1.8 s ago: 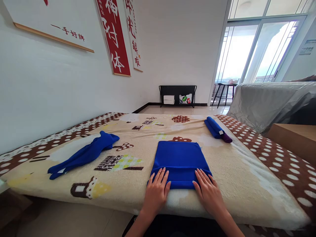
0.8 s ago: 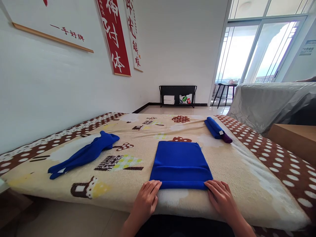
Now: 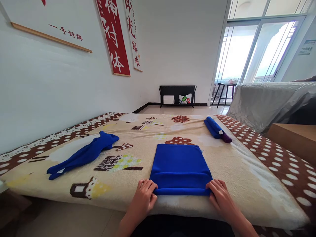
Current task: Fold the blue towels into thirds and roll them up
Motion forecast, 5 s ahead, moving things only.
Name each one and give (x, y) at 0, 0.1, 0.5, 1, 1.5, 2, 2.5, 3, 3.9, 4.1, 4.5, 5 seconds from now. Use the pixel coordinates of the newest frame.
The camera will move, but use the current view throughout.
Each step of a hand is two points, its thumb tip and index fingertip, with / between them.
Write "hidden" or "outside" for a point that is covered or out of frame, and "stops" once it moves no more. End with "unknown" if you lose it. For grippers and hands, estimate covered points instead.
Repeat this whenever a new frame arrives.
left hand: (151, 192)/(158, 191) (152, 190)/(158, 190) (174, 191)/(182, 182) (171, 186)/(175, 177) (159, 180)/(160, 172) (177, 180)/(178, 171) (154, 179)/(158, 170) (155, 190)/(164, 180) (172, 189)/(181, 179) (174, 185)/(177, 175) (168, 183)/(172, 175) (163, 177)/(163, 171)
right hand: (213, 192)/(206, 192) (212, 190)/(205, 190) (193, 189)/(185, 183) (193, 187)/(188, 178) (203, 182)/(203, 174) (186, 180)/(182, 171) (205, 182)/(202, 172) (207, 188)/(200, 181) (191, 190)/(182, 178) (188, 185)/(185, 174) (197, 182)/(193, 174) (199, 177)/(199, 170)

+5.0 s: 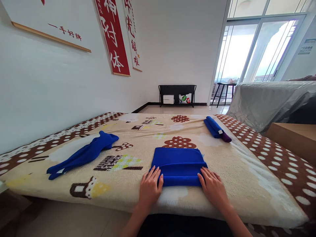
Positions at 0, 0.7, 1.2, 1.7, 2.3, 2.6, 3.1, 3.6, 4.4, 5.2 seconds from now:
blue towel: (179, 167) (179, 167) (179, 165) (178, 165) (179, 167) (179, 167) (179, 166) (178, 174) (178, 171) (177, 171)
left hand: (162, 177)/(163, 170) (165, 174)/(165, 172) (173, 174)/(175, 168) (175, 173)/(176, 167) (156, 170)/(158, 164) (155, 176)/(160, 169) (151, 185)/(161, 176) (150, 184)/(157, 184) (158, 179)/(159, 173) (161, 177)/(161, 173)
right hand: (199, 177)/(199, 170) (189, 172)/(190, 166) (181, 173)/(179, 167) (182, 172)/(179, 166) (200, 170)/(200, 164) (206, 178)/(201, 171) (208, 183)/(202, 176) (207, 182)/(204, 185) (201, 177)/(201, 170) (196, 171)/(197, 168)

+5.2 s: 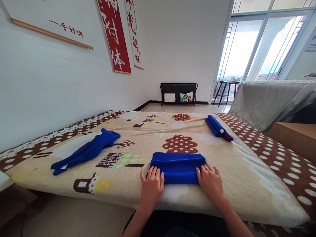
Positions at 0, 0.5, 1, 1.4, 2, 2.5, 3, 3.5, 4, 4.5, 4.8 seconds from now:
left hand: (162, 174)/(163, 170) (163, 171)/(162, 166) (176, 170)/(178, 165) (168, 168)/(167, 164) (161, 166)/(161, 160) (157, 177)/(162, 169) (156, 181)/(164, 173) (156, 179)/(162, 176) (179, 175)/(181, 168) (167, 166)/(165, 161) (179, 167)/(180, 162)
right hand: (197, 169)/(199, 166) (197, 168)/(198, 163) (184, 168)/(182, 163) (194, 169)/(193, 163) (199, 166)/(198, 160) (204, 176)/(199, 168) (205, 181)/(199, 173) (206, 181)/(201, 177) (183, 175)/(180, 167) (196, 166)/(197, 162) (183, 166)/(182, 162)

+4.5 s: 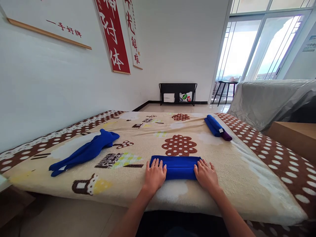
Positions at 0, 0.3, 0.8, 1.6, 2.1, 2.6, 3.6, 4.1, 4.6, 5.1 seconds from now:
left hand: (166, 166)/(164, 161) (179, 167)/(179, 162) (156, 170)/(161, 163) (152, 178)/(158, 174) (175, 180)/(180, 168) (161, 181)/(166, 168) (179, 173)/(182, 162) (162, 171)/(164, 161) (159, 170)/(160, 160) (157, 169)/(160, 160)
right hand: (195, 166)/(196, 162) (183, 166)/(181, 162) (204, 171)/(201, 164) (208, 177)/(204, 176) (185, 181)/(178, 167) (204, 183)/(199, 169) (184, 171)/(179, 161) (199, 172)/(196, 161) (200, 170)/(198, 160) (201, 171)/(200, 163)

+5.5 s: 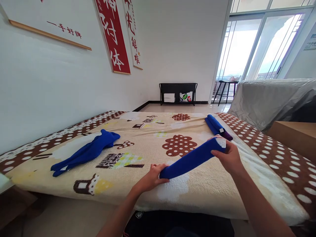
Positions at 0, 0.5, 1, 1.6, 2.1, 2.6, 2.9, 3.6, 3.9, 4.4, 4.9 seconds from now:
blue towel: (193, 159) (189, 159) (189, 162) (189, 157) (190, 151) (212, 142) (210, 124) (206, 126) stops
blue towel: (89, 151) (89, 151) (89, 151) (89, 151) (89, 151) (89, 151) (89, 151) (89, 151) (89, 151) (103, 142) (142, 149)
left hand: (170, 181)/(171, 169) (192, 198)/(187, 179) (192, 202)/(188, 185) (190, 194)/(188, 179) (189, 184)/(187, 171) (186, 183)/(185, 163) (185, 179)/(185, 166) (166, 164)/(168, 162) (113, 144)/(110, 139) (107, 139)/(103, 141) (148, 132)/(149, 131)
right hand: (208, 151)/(209, 144) (183, 138)/(182, 135) (183, 138)/(183, 133) (183, 137)/(183, 130) (186, 129)/(186, 123) (204, 118)/(209, 114) (205, 98)/(211, 100) (210, 134)/(208, 132) (215, 138)/(213, 132) (221, 138)/(218, 133) (188, 144)/(186, 143)

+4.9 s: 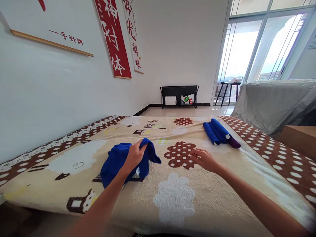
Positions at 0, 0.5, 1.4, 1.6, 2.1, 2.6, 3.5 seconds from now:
blue towel: (142, 160) (189, 169) (203, 174) (201, 175) (203, 174) (203, 176) (198, 165)
blue towel: (114, 165) (118, 168) (99, 155) (91, 169) stops
left hand: (148, 144)/(149, 142) (152, 173)/(158, 163) (109, 159)/(106, 157) (133, 159)/(136, 152) (203, 196)/(205, 195) (212, 180)/(211, 180) (168, 152)/(165, 150)
right hand: (193, 157)/(191, 156) (204, 157)/(201, 153) (235, 165)/(229, 160) (225, 179)/(214, 166) (218, 184)/(215, 185) (212, 178)/(208, 178) (235, 160)/(236, 159)

